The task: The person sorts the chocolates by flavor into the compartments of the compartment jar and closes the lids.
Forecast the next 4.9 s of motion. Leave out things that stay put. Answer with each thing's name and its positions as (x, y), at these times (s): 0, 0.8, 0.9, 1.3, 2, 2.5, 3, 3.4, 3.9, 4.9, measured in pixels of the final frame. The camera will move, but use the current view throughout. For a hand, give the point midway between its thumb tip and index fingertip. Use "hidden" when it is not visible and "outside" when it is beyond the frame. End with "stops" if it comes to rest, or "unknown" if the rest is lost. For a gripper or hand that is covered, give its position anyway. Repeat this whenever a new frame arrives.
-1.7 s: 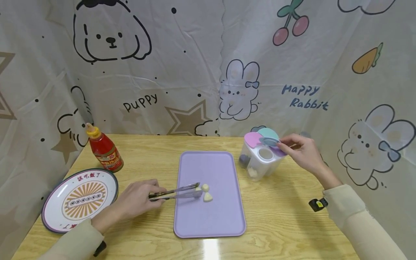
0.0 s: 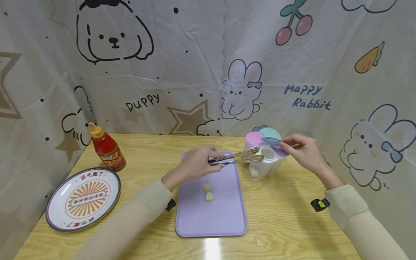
metal tongs: (228, 159) (239, 152) (239, 152) (239, 152) (223, 157) (198, 170) (184, 182) (182, 186) (180, 188) (187, 175)
white chocolate piece: (259, 155) (268, 150) (268, 150) hidden hidden hidden hidden hidden hidden hidden
round white chocolate piece: (207, 187) (207, 187) (207, 187) (207, 187) (207, 187) (207, 187) (207, 187) (207, 187) (206, 186) (214, 170)
left hand: (223, 161) (235, 154) (235, 154) (235, 155) (221, 159) (196, 172) (183, 184) (181, 188) (180, 189) (186, 177)

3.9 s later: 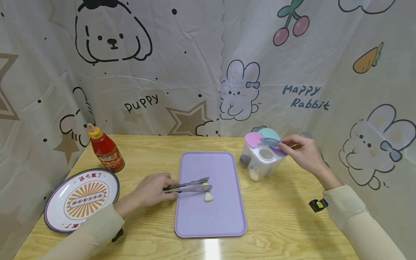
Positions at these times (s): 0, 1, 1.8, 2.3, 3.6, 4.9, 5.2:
metal tongs: (179, 188) (186, 175) (216, 159) (233, 153) (239, 151) (199, 171) (189, 183)
round white chocolate piece: (205, 186) (213, 170) (244, 156) (263, 150) hidden hidden hidden
left hand: (179, 189) (186, 177) (212, 162) (229, 156) (236, 154) (196, 173) (187, 185)

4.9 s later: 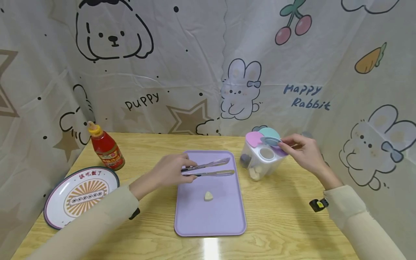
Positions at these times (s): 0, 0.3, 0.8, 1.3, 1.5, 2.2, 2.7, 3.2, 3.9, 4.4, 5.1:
metal tongs: (200, 170) (189, 181) (183, 194) (181, 198) (181, 198) (184, 188) (198, 173) (219, 155) (239, 150) (240, 149) (227, 151)
heart-shaped white chocolate piece: (208, 196) (208, 196) (208, 196) (209, 195) (209, 194) (211, 184) (225, 169) (247, 154) (267, 149) hidden hidden
left hand: (197, 172) (187, 184) (182, 195) (180, 198) (180, 199) (183, 190) (195, 174) (215, 159) (235, 151) (235, 151) (223, 154)

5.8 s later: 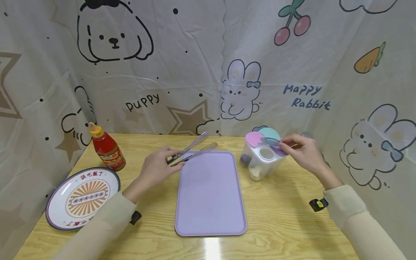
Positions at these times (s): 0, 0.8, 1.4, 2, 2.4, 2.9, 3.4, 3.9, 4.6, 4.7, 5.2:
metal tongs: (182, 157) (152, 171) (151, 173) (150, 178) stops
light blue jar flip lid: (270, 142) (270, 141) (270, 141) (270, 142) (270, 142) (270, 142) (270, 142) (270, 142) (270, 148) (270, 149) (268, 152)
left hand: (184, 157) (155, 170) (154, 173) (154, 175) (161, 165) (198, 151) (242, 147) (262, 139) (263, 149) (262, 150) (262, 157)
right hand: (277, 144) (277, 145) (277, 144) (277, 144) (276, 145) (277, 145) (277, 145) (276, 145) (273, 152) (273, 154) (272, 159)

